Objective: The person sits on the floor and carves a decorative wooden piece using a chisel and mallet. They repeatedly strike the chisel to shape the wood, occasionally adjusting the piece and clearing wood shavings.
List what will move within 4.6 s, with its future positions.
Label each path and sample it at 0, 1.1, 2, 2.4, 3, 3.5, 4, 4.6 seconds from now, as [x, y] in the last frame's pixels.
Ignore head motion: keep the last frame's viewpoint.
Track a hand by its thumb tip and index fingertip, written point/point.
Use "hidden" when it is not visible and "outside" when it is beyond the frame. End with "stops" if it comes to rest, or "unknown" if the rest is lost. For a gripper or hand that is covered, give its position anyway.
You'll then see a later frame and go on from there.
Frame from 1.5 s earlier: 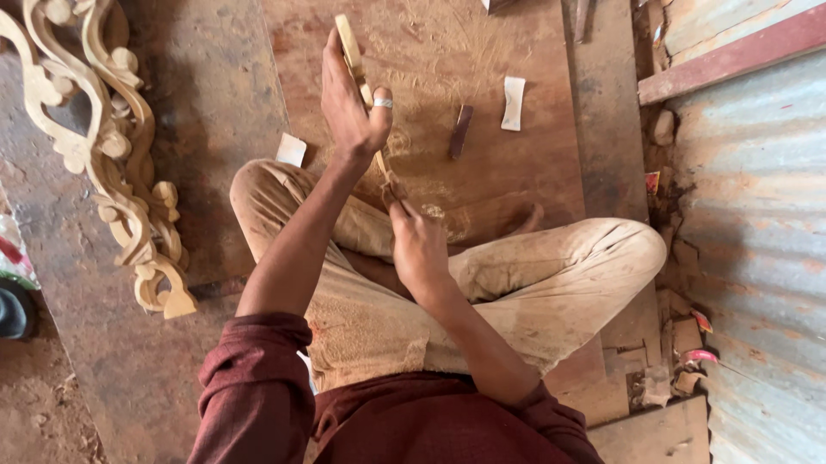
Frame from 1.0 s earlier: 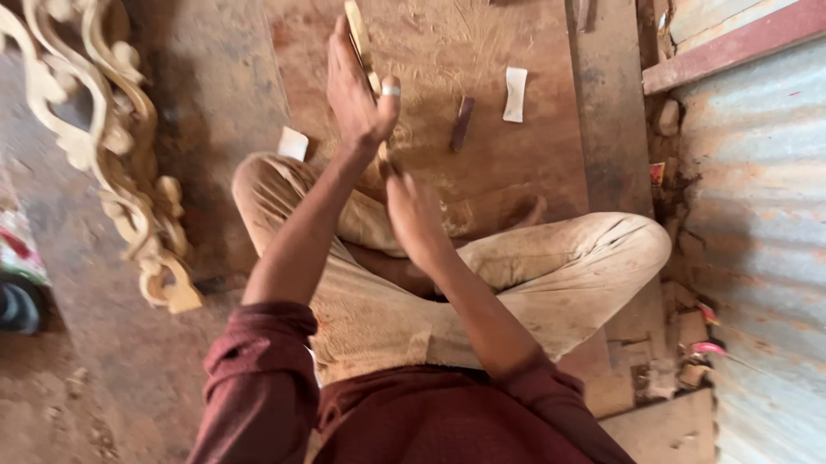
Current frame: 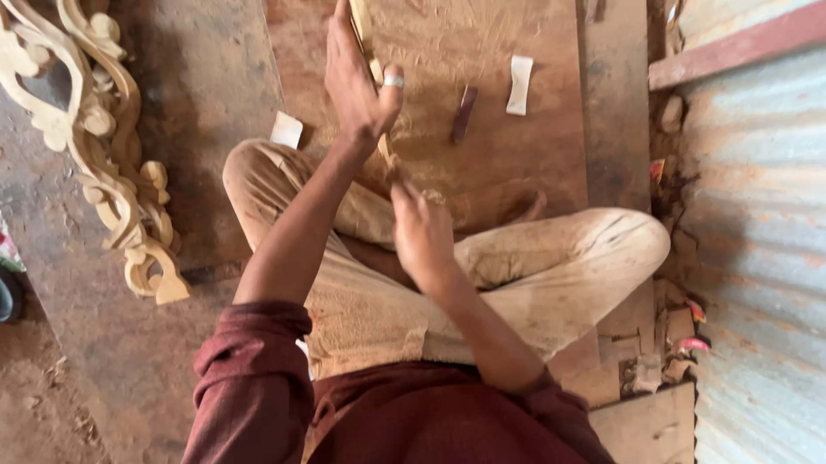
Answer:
small folded brown sandpaper: [392, 171] [419, 195] [398, 156] [394, 167] [400, 162] [405, 153] [405, 164] [403, 163]
left hand: [393, 65]/[339, 1] [387, 62]/[340, 1] [384, 68]/[335, 2] [377, 66]/[334, 4] [391, 63]/[365, 35] [393, 61]/[364, 23] [394, 63]/[343, 2] [390, 62]/[354, 16]
right hand: [404, 191]/[392, 166] [425, 223]/[417, 192] [396, 149]/[407, 155] [392, 150]/[407, 160] [403, 161]/[414, 168] [406, 161]/[412, 161] [410, 160]/[413, 163] [401, 150]/[406, 162]

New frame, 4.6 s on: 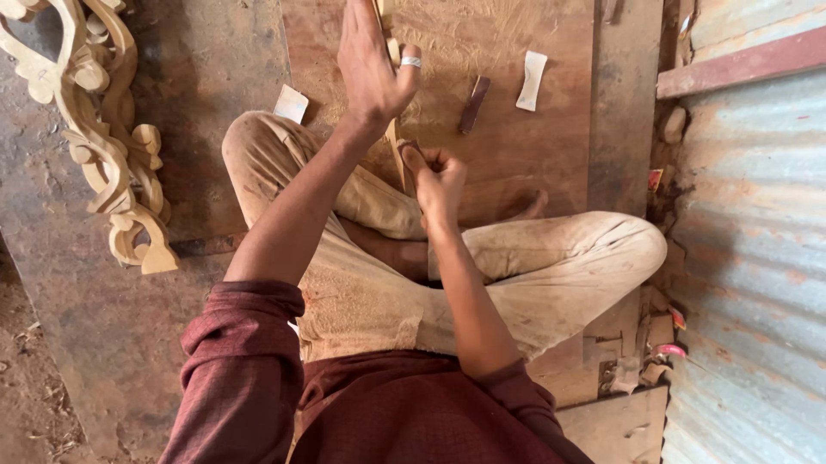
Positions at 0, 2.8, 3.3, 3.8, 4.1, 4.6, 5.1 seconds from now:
small folded brown sandpaper: [408, 151] [422, 153] [407, 134] [398, 133] [396, 137] [414, 136] [397, 133]
left hand: [406, 45]/outside [418, 43]/[396, 19] [420, 41]/outside [409, 44]/outside [405, 41]/outside [407, 42]/[380, 1] [407, 44]/outside
right hand: [408, 137]/[412, 150] [424, 156]/[423, 155] [404, 130]/[412, 127] [389, 135]/[402, 137] [387, 145]/[395, 145] [420, 154]/[421, 156] [391, 133]/[405, 145]

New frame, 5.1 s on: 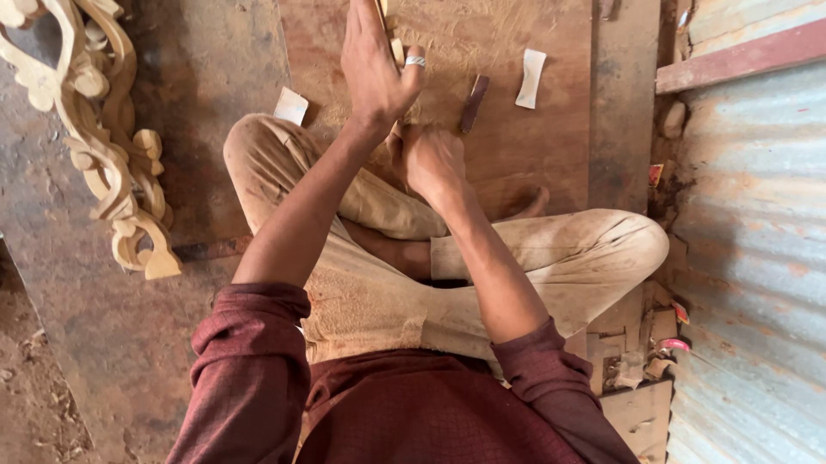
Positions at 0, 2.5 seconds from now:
small folded brown sandpaper: [399, 134] [413, 145]
right hand: [393, 134]/[407, 146] [405, 175]/[410, 144]

